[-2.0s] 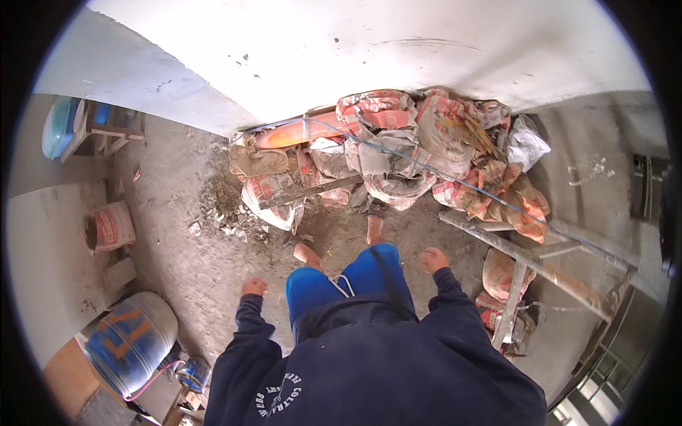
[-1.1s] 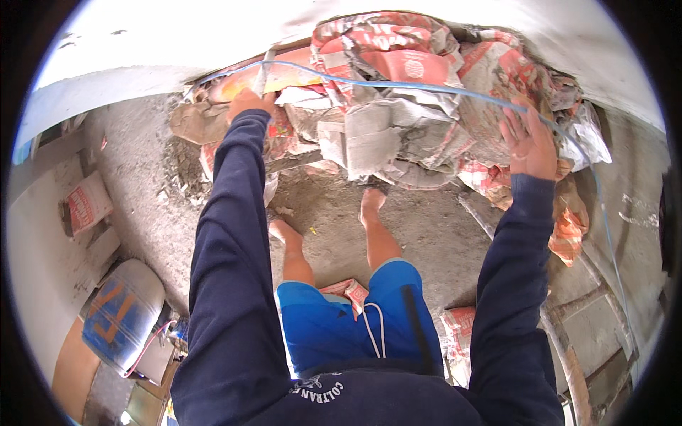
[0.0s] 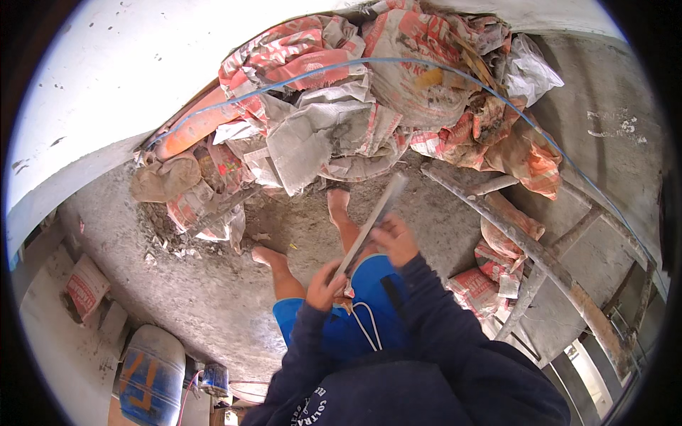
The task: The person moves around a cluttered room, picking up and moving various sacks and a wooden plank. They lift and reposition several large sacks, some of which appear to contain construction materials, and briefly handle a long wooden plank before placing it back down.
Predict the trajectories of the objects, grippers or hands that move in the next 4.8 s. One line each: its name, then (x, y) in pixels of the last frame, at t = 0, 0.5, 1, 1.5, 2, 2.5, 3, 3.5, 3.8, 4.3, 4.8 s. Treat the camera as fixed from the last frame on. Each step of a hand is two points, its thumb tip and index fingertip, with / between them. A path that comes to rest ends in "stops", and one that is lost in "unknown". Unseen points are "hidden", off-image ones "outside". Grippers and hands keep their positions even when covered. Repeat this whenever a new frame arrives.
short flat wooden strip: (368, 229) (413, 181) (359, 171) (327, 154) (327, 154) hidden hidden hidden hidden hidden hidden
open red-and-white cement sack: (364, 151) (366, 150) (365, 147) (361, 148) (355, 157) (347, 195) (357, 254) (337, 247) stops
left hand: (340, 276)/(342, 264) (332, 166)/(324, 165) (337, 177)/(334, 177) (300, 161)/(309, 160) (303, 174)/(316, 173) (308, 232)/(312, 227) (338, 294)/(334, 281) (304, 263)/(300, 263) (300, 228)/(293, 231) (297, 228)/(296, 231) (276, 234)/(275, 234)
right hand: (376, 232)/(375, 220) (417, 182)/(420, 175) (376, 166)/(378, 161) (375, 164)/(382, 160) (387, 177)/(385, 170) (376, 245)/(379, 238) (393, 297)/(395, 289) (362, 285)/(366, 284) (368, 272)/(377, 267) (370, 264)/(373, 259) (386, 270)/(386, 270)

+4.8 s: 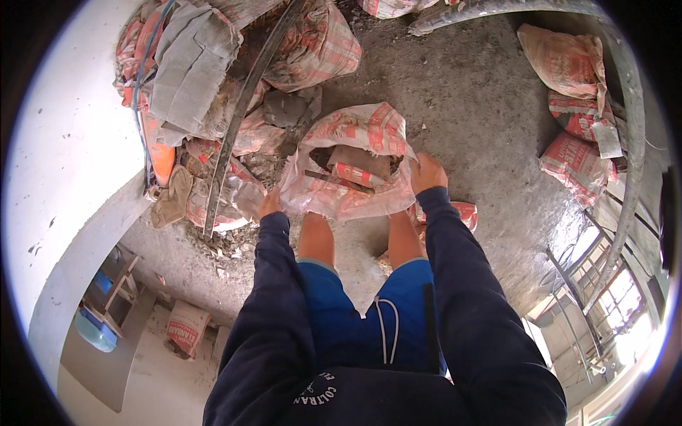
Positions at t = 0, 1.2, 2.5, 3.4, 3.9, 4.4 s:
open red-and-white cement sack: (350, 162) (360, 158) (384, 162) (390, 162) (383, 169) (387, 158)
gray cement chunk with mesh: (290, 106) (287, 108) (295, 215) (370, 146) stops
left hand: (274, 186)/(278, 186) (278, 132)/(261, 130) (287, 244)/(276, 244) (348, 209)/(328, 192) (333, 133)/(326, 133) (320, 165)/(312, 164)
right hand: (413, 159)/(416, 160) (420, 170)/(426, 177) (429, 181)/(432, 188) (430, 180)/(434, 186) (422, 176)/(429, 180) (407, 177)/(419, 170)

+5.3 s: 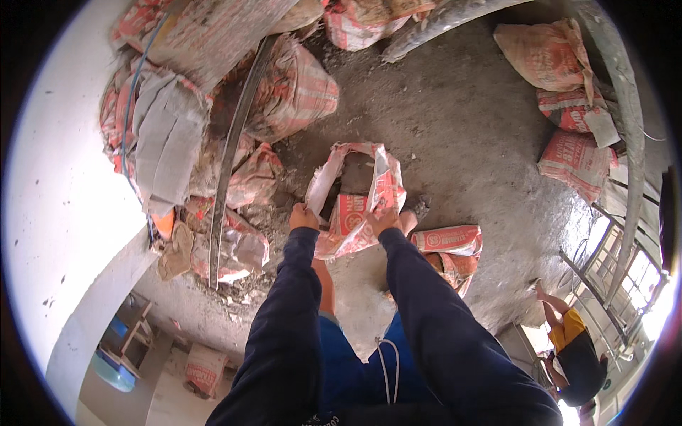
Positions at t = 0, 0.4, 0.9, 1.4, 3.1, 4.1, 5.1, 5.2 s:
open red-and-white cement sack: (355, 200) (354, 202) (372, 223) (346, 248) (259, 233) stops
left hand: (307, 209)/(306, 206) (302, 226)/(303, 226) (326, 266)/(325, 260) (312, 291)/(315, 287) (320, 345)/(322, 343) (304, 22)/outside outside (310, 6)/(284, 1)
right hand: (366, 214)/(387, 210) (395, 220)/(396, 219) (421, 240)/(419, 241) (403, 248)/(406, 247) (501, 300)/(503, 296) unknown

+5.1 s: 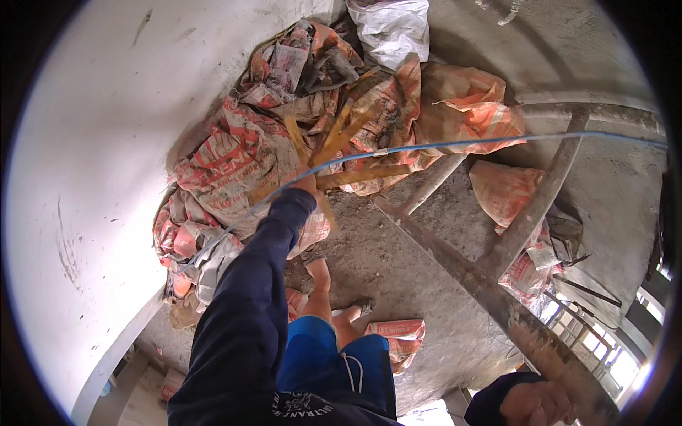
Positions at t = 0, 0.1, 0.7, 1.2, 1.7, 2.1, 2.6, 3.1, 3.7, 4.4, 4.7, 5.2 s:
bundle of yellow wooden slats: (325, 165) (331, 177) (335, 171) (329, 158) (345, 186) (351, 277) (419, 381) (500, 393) (564, 349) (594, 297) (591, 277) (581, 257)
left hand: (314, 182)/(299, 167) (324, 199)/(306, 185) (342, 206)/(329, 202) (343, 183)/(335, 179) (350, 204)/(344, 202) (364, 281)/(358, 281) (429, 394)/(426, 389) outside/(487, 425) (538, 408)/(544, 398) (575, 334)/(576, 325) (581, 311)/(578, 298) (539, 298)/(531, 289)
right hand: (544, 384)/(545, 385) (539, 397)/(540, 396) (522, 375)/(525, 376) (525, 324)/(531, 328) (514, 334)/(521, 337) (455, 376)/(469, 362) (416, 425)/(420, 416) outside (502, 401)/(503, 393) (564, 352)/(570, 342) (569, 327)/(570, 321) (586, 272)/(585, 271)

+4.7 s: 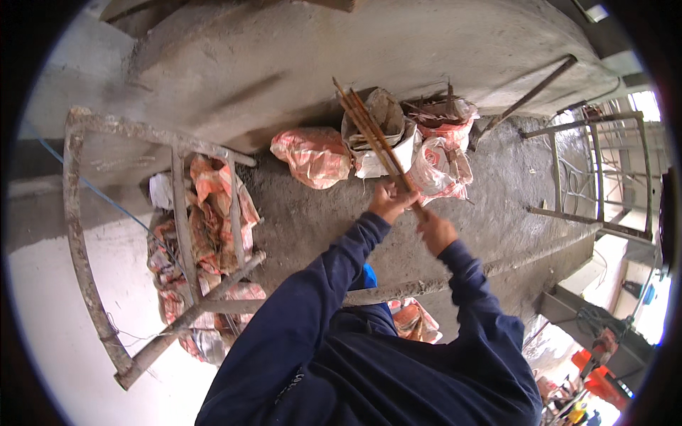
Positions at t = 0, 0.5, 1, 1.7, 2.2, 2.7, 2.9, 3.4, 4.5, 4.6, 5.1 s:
torn red-and-gray sack: (204, 346) (204, 346) (204, 346) (204, 346) (204, 346) (204, 346) (204, 346) (202, 344) (206, 344) (205, 347) (195, 364)
bundle of yellow wooden slats: (378, 144) (394, 121) (423, 111) hidden hidden hidden hidden hidden hidden hidden hidden
left hand: (409, 194)/(394, 182) (289, 261)/(284, 258) (292, 284)/(295, 285) (276, 330)/(284, 330) (257, 363)/(253, 357) (259, 384)/(261, 379) (251, 381)/(253, 379) (215, 360)/(216, 361) (217, 363)/(218, 361) (217, 365)/(217, 363) (206, 381)/(207, 376)
right hand: (425, 224)/(424, 212) (424, 120)/(429, 118) (416, 137)/(416, 132) (368, 251)/(371, 246) (310, 317)/(312, 310) (224, 329)/(224, 324) (214, 332)/(211, 327) (201, 322)/(197, 319) (189, 339)/(189, 333) (191, 347)/(189, 341) (178, 363)/(178, 362)

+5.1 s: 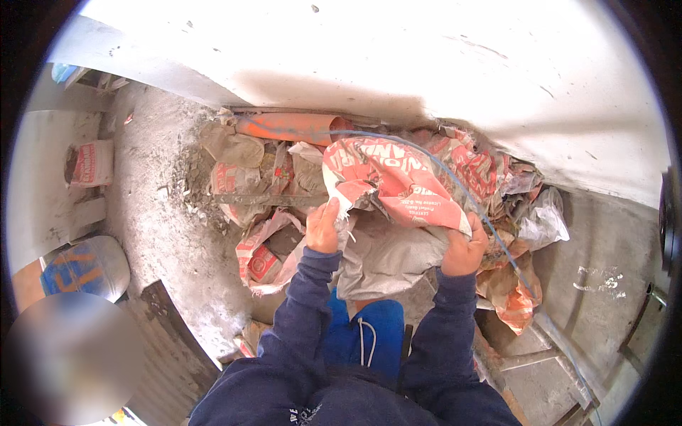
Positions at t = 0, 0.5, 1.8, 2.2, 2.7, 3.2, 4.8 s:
torn red-and-gray sack: (394, 208) (376, 278) (240, 353) (240, 327) (244, 297) stops
left hand: (330, 200)/(341, 205) (323, 252)/(330, 252) (200, 354)/(202, 362) (201, 340)/(202, 343) (243, 356)/(242, 359) (280, 327)/(277, 319) (360, 287)/(358, 278)
right hand: (454, 227)/(456, 229) (429, 286)/(431, 286) (247, 384)/(254, 382) (258, 347)/(265, 345) (390, 339)/(394, 335) (386, 349)/(390, 341) (455, 266)/(457, 262)

